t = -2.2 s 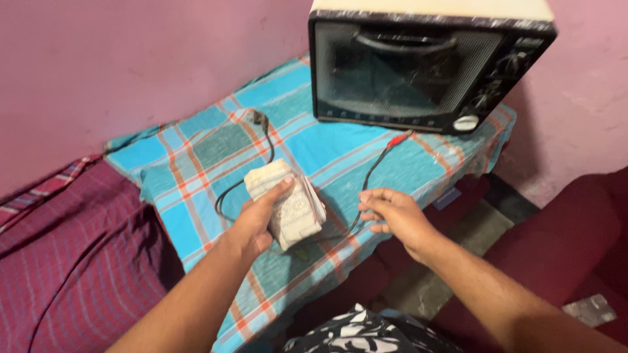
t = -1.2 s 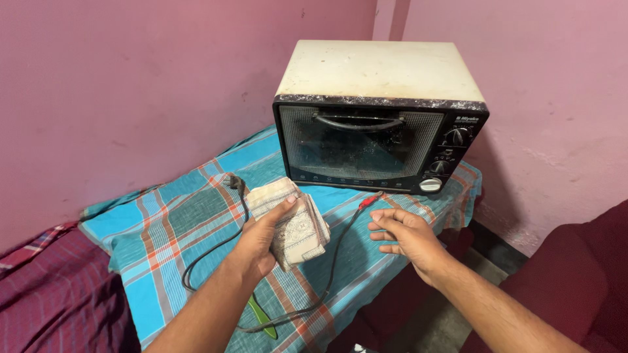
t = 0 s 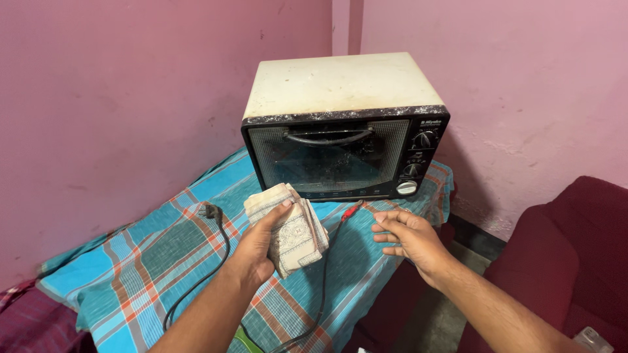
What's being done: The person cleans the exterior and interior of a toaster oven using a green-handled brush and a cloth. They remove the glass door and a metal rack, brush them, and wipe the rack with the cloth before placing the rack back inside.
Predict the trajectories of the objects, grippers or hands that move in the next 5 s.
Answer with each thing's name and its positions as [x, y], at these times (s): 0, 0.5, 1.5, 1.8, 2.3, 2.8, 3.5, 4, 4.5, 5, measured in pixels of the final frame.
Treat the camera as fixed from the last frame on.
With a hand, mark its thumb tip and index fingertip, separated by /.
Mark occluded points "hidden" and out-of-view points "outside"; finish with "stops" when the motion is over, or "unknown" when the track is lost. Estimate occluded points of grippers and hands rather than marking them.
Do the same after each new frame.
folded cream patterned cloth: [287, 229] [293, 222] [296, 217] [291, 223] [256, 247] [218, 267] [183, 313] [201, 331] [204, 334] [203, 339]
green-handled brush: [243, 337] [243, 337] [243, 337] [243, 337] [243, 337] [243, 337] [243, 337] [243, 337] [241, 318] [255, 299]
left hand: [288, 206]/[292, 210] [292, 199]/[298, 205] [294, 196]/[299, 206] [288, 202]/[292, 212] [252, 222]/[264, 228] [216, 240]/[230, 245] [185, 280]/[201, 281] [205, 301]/[213, 310] [209, 307]/[212, 318] [202, 309]/[158, 340]
right hand: [383, 215]/[374, 219] [388, 214]/[379, 219] [390, 212]/[382, 217] [384, 212]/[377, 217] [355, 222]/[349, 227] [321, 242]/[318, 246] [287, 290]/[288, 285] [269, 348]/[263, 323] outside/[272, 331] [286, 329]/[282, 308]

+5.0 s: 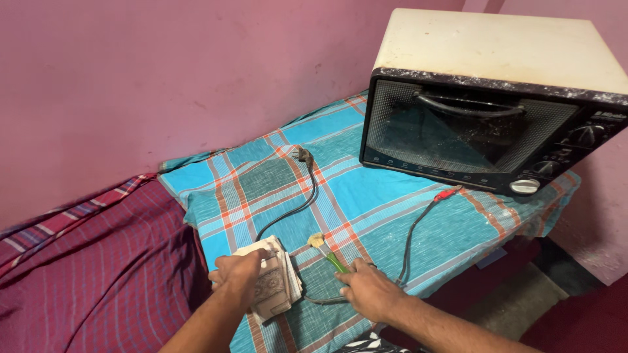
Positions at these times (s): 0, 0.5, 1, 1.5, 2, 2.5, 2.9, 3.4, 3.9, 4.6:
folded cream patterned cloth: [270, 279] [273, 288] [247, 269] [247, 269] [247, 269] hidden hidden hidden hidden hidden
green-handled brush: [335, 261] [347, 253] [365, 243] [423, 213] [515, 178] [557, 164] [580, 117] [585, 118] [551, 104] [570, 100]
left hand: [267, 253]/[227, 267] [279, 239]/[238, 244] [305, 233]/[289, 230] [359, 207]/[355, 211] [403, 187]/[402, 188] [414, 147]/[409, 150] [408, 122]/[405, 122] [405, 120]/[401, 121] [396, 116]/[393, 122] [394, 117]/[393, 123]
right hand: [340, 295]/[338, 275] [344, 277]/[341, 259] [368, 252]/[364, 244] [416, 231]/[408, 222] [469, 202]/[463, 192] [504, 185]/[494, 179] [520, 141]/[526, 122] [533, 129]/[538, 118] [488, 121]/[484, 111] [523, 114]/[516, 120]

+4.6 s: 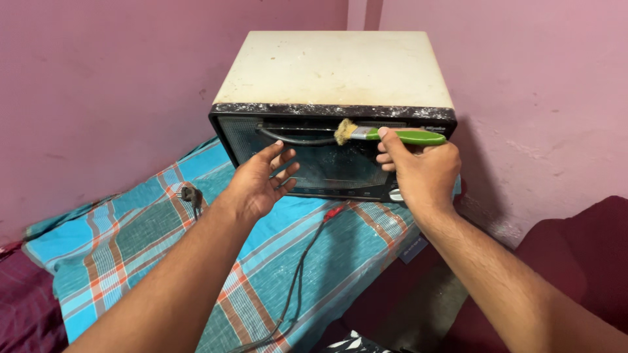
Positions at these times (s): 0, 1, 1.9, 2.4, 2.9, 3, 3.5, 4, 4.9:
green-handled brush: [390, 134] [368, 142] [361, 135] [387, 145] [403, 142] [400, 141] [403, 148] [382, 151] [318, 156]
left hand: [278, 144]/[283, 149] [278, 138]/[288, 148] [276, 139]/[283, 146] [278, 144]/[286, 149] [278, 144]/[282, 148] [277, 143]/[282, 148] [278, 137]/[284, 145] [279, 137]/[284, 145] [271, 156]/[290, 146]
right hand: [386, 133]/[385, 137] [364, 141]/[368, 148] [360, 132]/[363, 142] [386, 140]/[385, 151] [399, 141]/[401, 146] [394, 137]/[398, 144] [398, 143]/[395, 135] [376, 146]/[372, 141] [310, 158]/[309, 146]

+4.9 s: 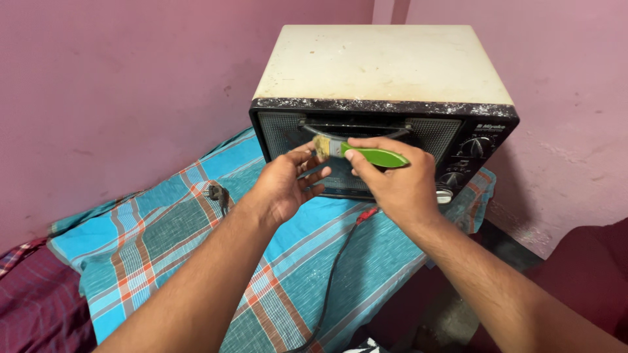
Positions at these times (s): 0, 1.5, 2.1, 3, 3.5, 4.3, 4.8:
green-handled brush: [360, 153] [358, 125] [431, 123] [455, 145] [402, 146] [416, 148] [477, 152]
left hand: [304, 152]/[322, 142] [295, 165]/[307, 163] [298, 167]/[308, 169] [310, 166]/[321, 167] [318, 157]/[328, 153] [323, 150]/[330, 146] [329, 150]/[337, 146]
right hand: [352, 155]/[350, 142] [343, 120]/[349, 124] [424, 108]/[422, 126] [449, 133]/[449, 138] [393, 145]/[394, 142] [410, 146]/[409, 145] [473, 140]/[465, 140]

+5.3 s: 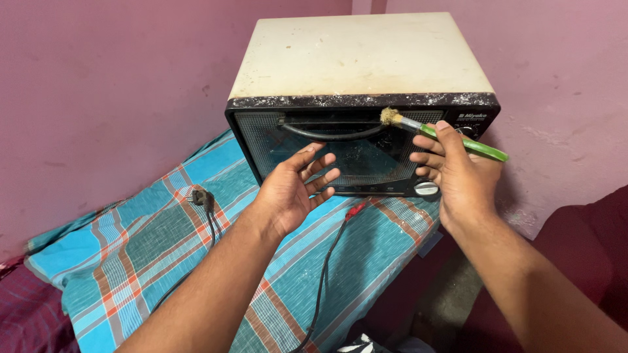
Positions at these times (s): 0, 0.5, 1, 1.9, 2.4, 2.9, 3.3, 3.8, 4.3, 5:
green-handled brush: [443, 134] [406, 136] [331, 127] [372, 129] [439, 134] [440, 164] [405, 159] [405, 157] [423, 172] [476, 157]
left hand: [311, 149]/[321, 146] [296, 157]/[309, 149] [270, 175]/[280, 171] [274, 170]/[284, 163] [296, 145]/[306, 143] [299, 133]/[313, 137] [298, 129]/[311, 140] [298, 130]/[310, 140] [296, 131]/[305, 136] [327, 143]/[338, 153]
right hand: [440, 125]/[428, 132] [398, 131]/[391, 126] [318, 123]/[317, 122] [363, 125]/[360, 127] [434, 127]/[428, 131] [433, 162]/[429, 151] [394, 160]/[389, 146] [393, 158]/[388, 146] [415, 169]/[409, 160] [466, 156]/[468, 139]

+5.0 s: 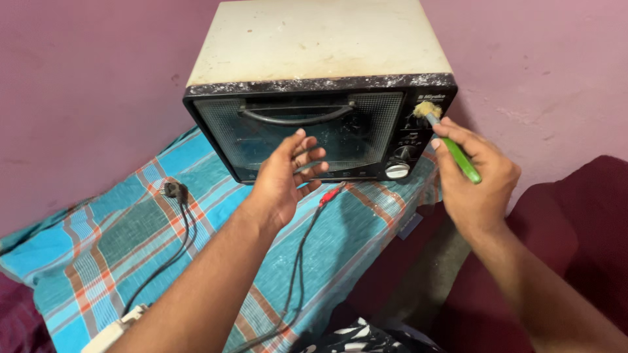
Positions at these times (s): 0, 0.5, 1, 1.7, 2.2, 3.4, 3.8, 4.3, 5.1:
green-handled brush: [448, 142] [461, 147] [457, 125] [462, 127] [473, 135] [476, 138] [468, 139] [449, 153] [480, 145]
glass oven door with black handle: [299, 135] [299, 135] [299, 135] [299, 135] [299, 135] [299, 135] [299, 135] [299, 135] [305, 157]
left hand: [301, 133]/[314, 143] [330, 162]/[338, 166] [345, 163]/[355, 167] [343, 160]/[351, 165] [297, 145]/[304, 141] [284, 131]/[292, 132] [280, 131]/[287, 132] [272, 123]/[281, 131] [271, 163]/[280, 164]
right hand: [439, 142]/[440, 124] [452, 144]/[450, 131] [450, 116]/[441, 117] [459, 119]/[448, 120] [472, 129]/[458, 128] [463, 135]/[462, 123] [455, 133]/[452, 123] [436, 148]/[434, 142] [460, 137]/[455, 133]

